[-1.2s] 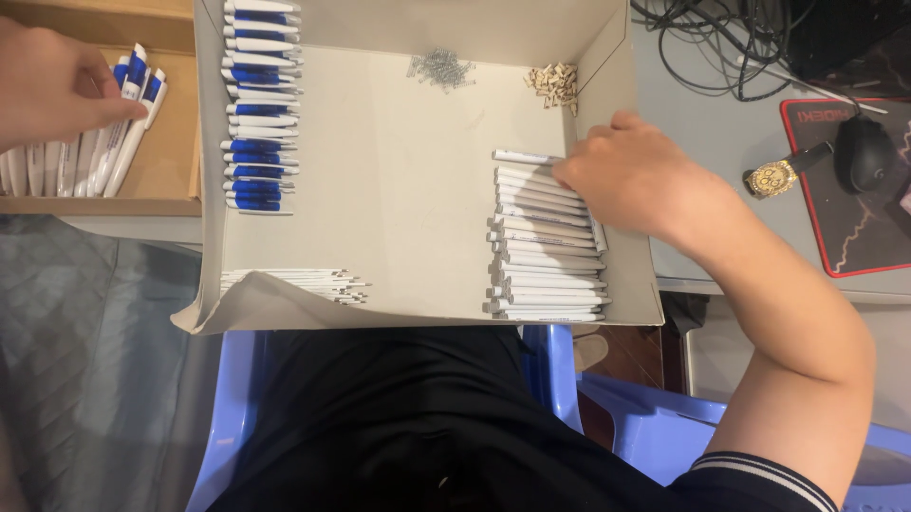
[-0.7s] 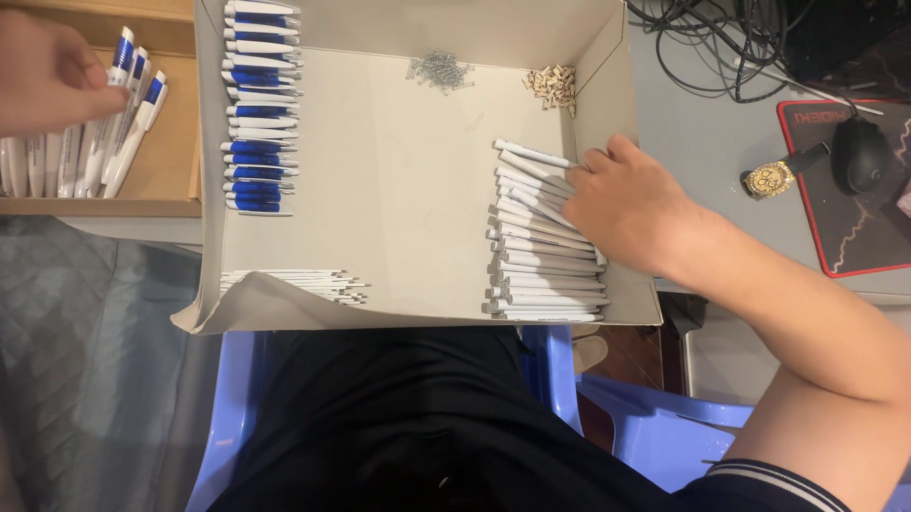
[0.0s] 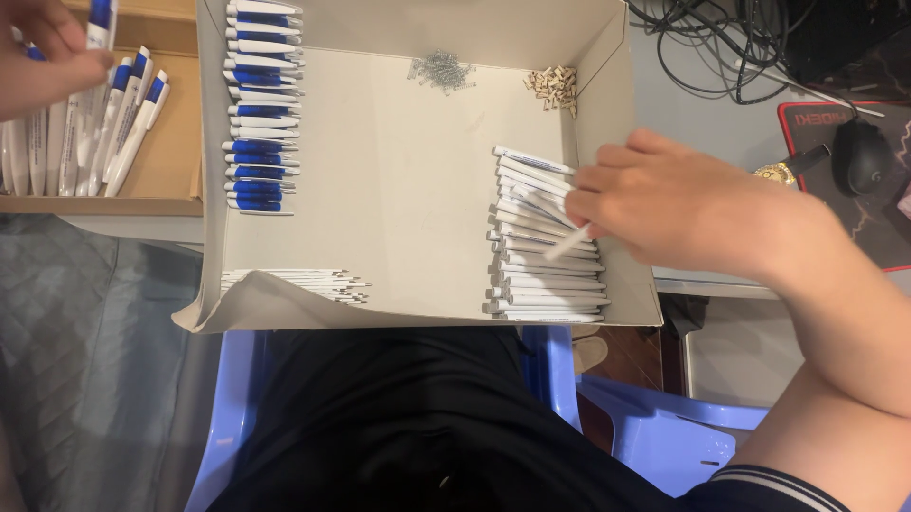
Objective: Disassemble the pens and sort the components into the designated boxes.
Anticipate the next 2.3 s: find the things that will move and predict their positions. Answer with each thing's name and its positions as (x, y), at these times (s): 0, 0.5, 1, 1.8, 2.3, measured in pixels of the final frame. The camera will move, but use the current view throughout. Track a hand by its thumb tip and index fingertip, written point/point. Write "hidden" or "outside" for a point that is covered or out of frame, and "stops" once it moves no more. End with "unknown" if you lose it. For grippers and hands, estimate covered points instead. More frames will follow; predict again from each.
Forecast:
white pen with blue grip: (94, 68) (55, 28) (78, 35) (133, 54) (204, 80)
white pen barrel: (578, 236) (542, 209) (534, 204) hidden hidden
left hand: (106, 56)/(75, 53) (61, 8)/(40, 20) unknown
right hand: (610, 218)/(610, 233) (555, 265)/(566, 261) (540, 207)/(544, 211) (530, 176)/(505, 164) (531, 190)/(506, 168)

